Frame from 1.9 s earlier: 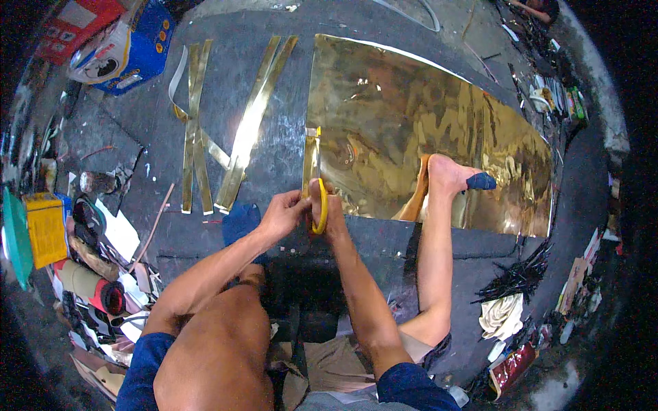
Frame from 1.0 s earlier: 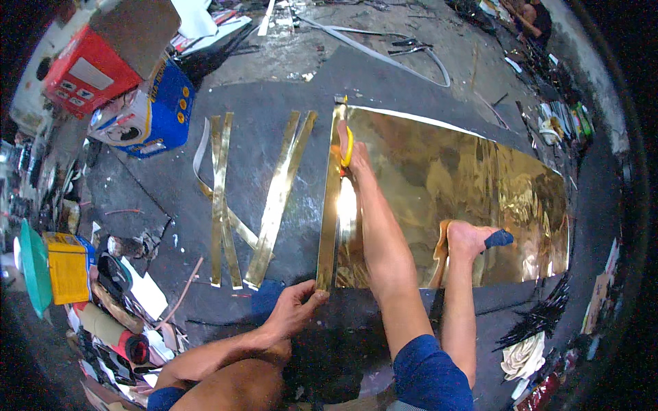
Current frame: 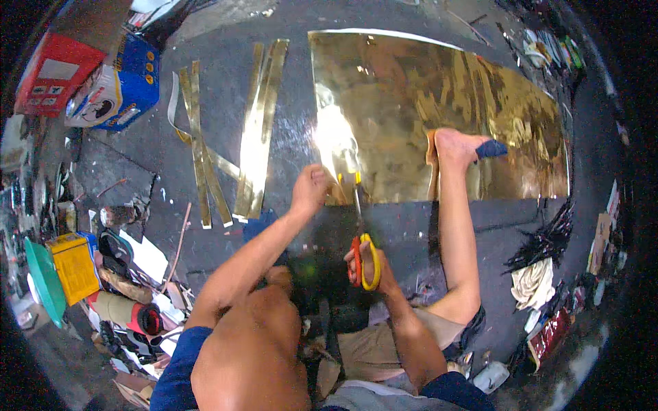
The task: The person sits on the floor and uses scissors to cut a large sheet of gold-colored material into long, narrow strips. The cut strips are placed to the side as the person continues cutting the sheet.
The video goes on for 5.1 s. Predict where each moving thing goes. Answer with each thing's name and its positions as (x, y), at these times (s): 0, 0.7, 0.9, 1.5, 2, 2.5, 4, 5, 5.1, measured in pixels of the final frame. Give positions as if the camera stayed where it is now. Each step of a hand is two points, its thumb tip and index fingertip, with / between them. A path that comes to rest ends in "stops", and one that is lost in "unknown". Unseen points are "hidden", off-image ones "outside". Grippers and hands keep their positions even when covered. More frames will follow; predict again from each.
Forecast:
scissors with yellow and red handles: (361, 234) (347, 246) (348, 237) (349, 234) (347, 207) (344, 142) (429, 232) (338, 267) (319, 273)
large gold foil sheet: (437, 121) (444, 130) (445, 129) (441, 124) (440, 123) (446, 114) (446, 114) (397, 121) (394, 123)
left hand: (327, 181)/(319, 168) (332, 171)/(326, 184) (338, 185)/(332, 196) (339, 197)/(339, 203) (341, 194)/(344, 198) (342, 197)/(344, 202) (301, 133)/(291, 106) (293, 184)/(285, 193) (287, 186)/(282, 196)
right hand: (367, 241)/(349, 260) (342, 257)/(335, 257) (343, 249)/(337, 256) (344, 243)/(342, 262) (342, 213)/(342, 237) (339, 140)/(339, 165) (453, 245)/(406, 255) (346, 273)/(327, 291) (329, 280)/(311, 299)

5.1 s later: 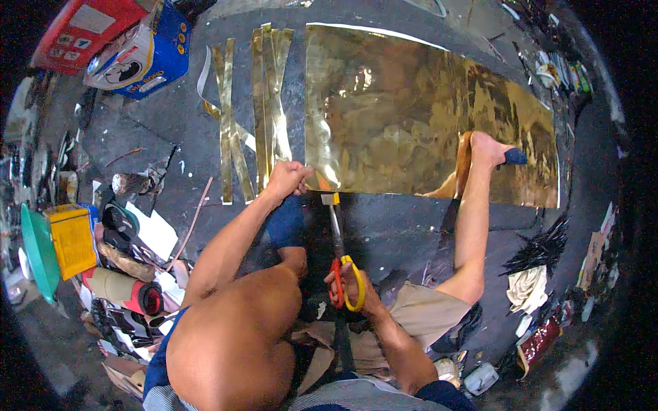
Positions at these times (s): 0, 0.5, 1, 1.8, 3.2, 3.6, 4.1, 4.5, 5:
scissors with yellow and red handles: (341, 255) (325, 235) (325, 226) (323, 219) (324, 125) (322, 78) (325, 38) (356, 203) (332, 238)
narrow gold strip: hidden hidden hidden hidden hidden (309, 110) (288, 106) stops
left hand: (311, 170)/(305, 179) (317, 165)/(311, 175) (321, 177)/(314, 190) (315, 181)/(307, 190) (315, 180)/(312, 188) (311, 186)/(302, 196) (277, 194)/(266, 192) (324, 169)/(309, 156) (325, 161)/(318, 169)
right hand: (353, 261)/(330, 281) (325, 238)/(310, 261) (325, 231)/(315, 254) (316, 226)/(316, 249) (317, 125)/(319, 154) (314, 75)/(318, 96) (321, 38)/(322, 65) (365, 205)/(341, 228) (321, 255)/(317, 255)

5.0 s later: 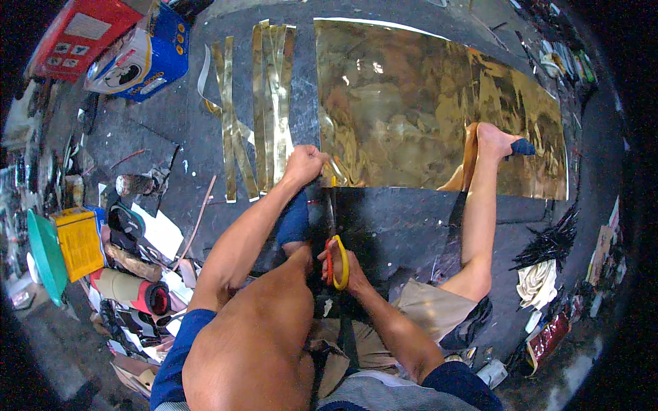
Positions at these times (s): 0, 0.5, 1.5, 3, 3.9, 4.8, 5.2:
scissors with yellow and red handles: (335, 234) (339, 217) (339, 195) (322, 35) (362, 237) (352, 222) (349, 219)
large gold foil sheet: (439, 110) (439, 109) (436, 112) (436, 91) (441, 107) (448, 112) (446, 111)
narrow gold strip: hidden hidden hidden (316, 104) (283, 116) stops
left hand: (327, 156)/(320, 165) (331, 177)/(325, 188) (334, 178)/(335, 185) (314, 189)/(313, 198) (332, 164)/(327, 165) (340, 174)/(333, 185) (339, 178)/(331, 190)
right hand: (325, 252)/(321, 252) (331, 226)/(329, 243) (335, 200)/(335, 229) (318, 27)/(322, 63) (370, 240)/(349, 262) (352, 229)/(342, 251) (348, 227)/(341, 249)

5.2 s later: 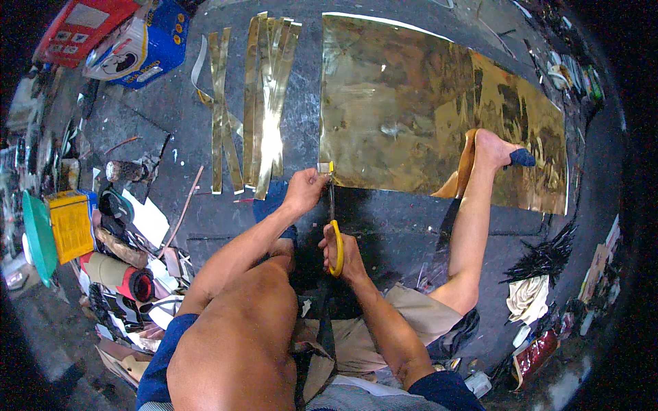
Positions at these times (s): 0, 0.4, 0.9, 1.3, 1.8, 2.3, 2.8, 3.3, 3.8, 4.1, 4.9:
scissors with yellow and red handles: (333, 219) (333, 216) (333, 207) (333, 200) (332, 197) (335, 186) (337, 173) (337, 132) (332, 59) (334, 24) (348, 251)
narrow gold strip: hidden hidden hidden hidden hidden hidden hidden hidden (318, 97) (328, 103) (280, 106)
left hand: (326, 176)/(317, 188) (328, 176)/(321, 189) (328, 174)/(327, 185) (328, 174)/(328, 183) (328, 175)/(330, 182) (330, 174)/(332, 182) (329, 173)/(333, 179) (327, 174)/(329, 183) (322, 183)/(325, 191) (309, 199)/(308, 208) (333, 159)/(327, 164)
right hand: (330, 226)/(324, 249) (328, 222)/(324, 245) (333, 212)/(326, 239) (330, 204)/(326, 234) (326, 203)/(327, 230) (326, 193)/(328, 222) (330, 177)/(329, 204) (332, 128)/(332, 160) (328, 53)/(334, 86) (333, 17)/(332, 50) (356, 252)/(333, 272)

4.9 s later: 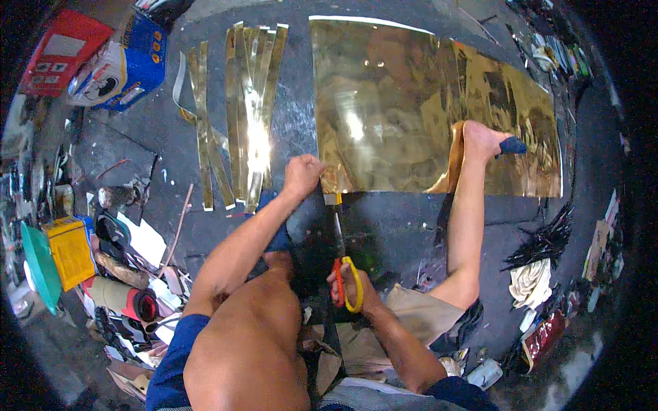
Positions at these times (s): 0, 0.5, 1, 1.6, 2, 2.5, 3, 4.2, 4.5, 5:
scissors with yellow and red handles: (343, 256) (339, 235) (335, 224) (337, 216) (335, 206) (334, 183) (333, 151) (322, 14) (369, 106) (348, 257)
left hand: (322, 164)/(316, 170) (323, 162)/(319, 170) (324, 184)/(316, 193) (326, 185)/(320, 194) (328, 184)/(326, 192) (325, 181)/(326, 191) (327, 184)/(320, 196) (280, 201)/(279, 197) (302, 189)/(293, 166) (332, 166)/(327, 174)
right hand: (351, 257)/(331, 277) (343, 239)/(326, 259) (332, 232)/(329, 254) (332, 224)/(331, 247) (332, 211)/(331, 239) (328, 188)/(329, 214) (322, 163)/(326, 180) (319, 9)/(322, 42) (373, 103)/(358, 129) (348, 266)/(336, 272)

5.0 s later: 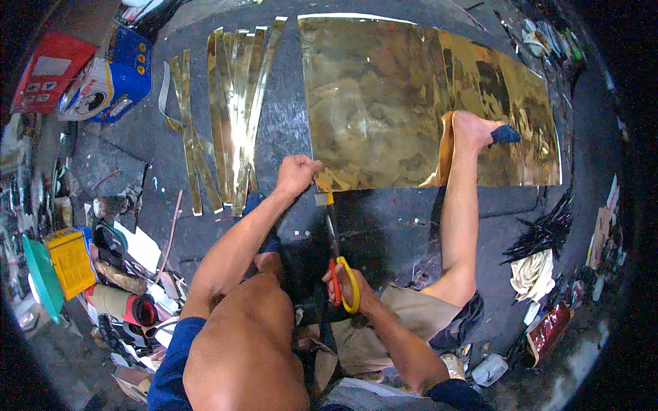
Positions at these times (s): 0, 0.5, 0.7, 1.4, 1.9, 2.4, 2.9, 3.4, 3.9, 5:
scissors with yellow and red handles: (337, 256) (337, 226) (334, 223) (334, 214) (332, 186) (325, 136) (310, 54) (309, 31) (332, 41) (394, 262)
large gold foil sheet: (430, 106) (430, 106) (428, 104) (427, 100) (424, 99) (428, 90) (428, 90) (428, 90) (428, 90) (421, 81)
narrow gold strip: hidden hidden hidden hidden hidden hidden (311, 114) (302, 111) (273, 110) (232, 121)
left hand: (317, 165)/(313, 174) (320, 168)/(314, 179) (324, 183)/(321, 193) (324, 183)/(329, 189) (325, 182)/(331, 185) (324, 183)/(329, 190) (320, 197)/(325, 197) (305, 199)/(309, 202) (249, 186)/(235, 172) (355, 118)/(351, 119)
right hand: (337, 266)/(327, 272) (339, 231)/(328, 257) (334, 230)/(328, 254) (332, 222)/(330, 247) (330, 191)/(327, 220) (313, 141)/(320, 156) (303, 46)/(312, 72) (305, 19)/(308, 56) (329, 33)/(320, 67) (420, 284)/(370, 290)

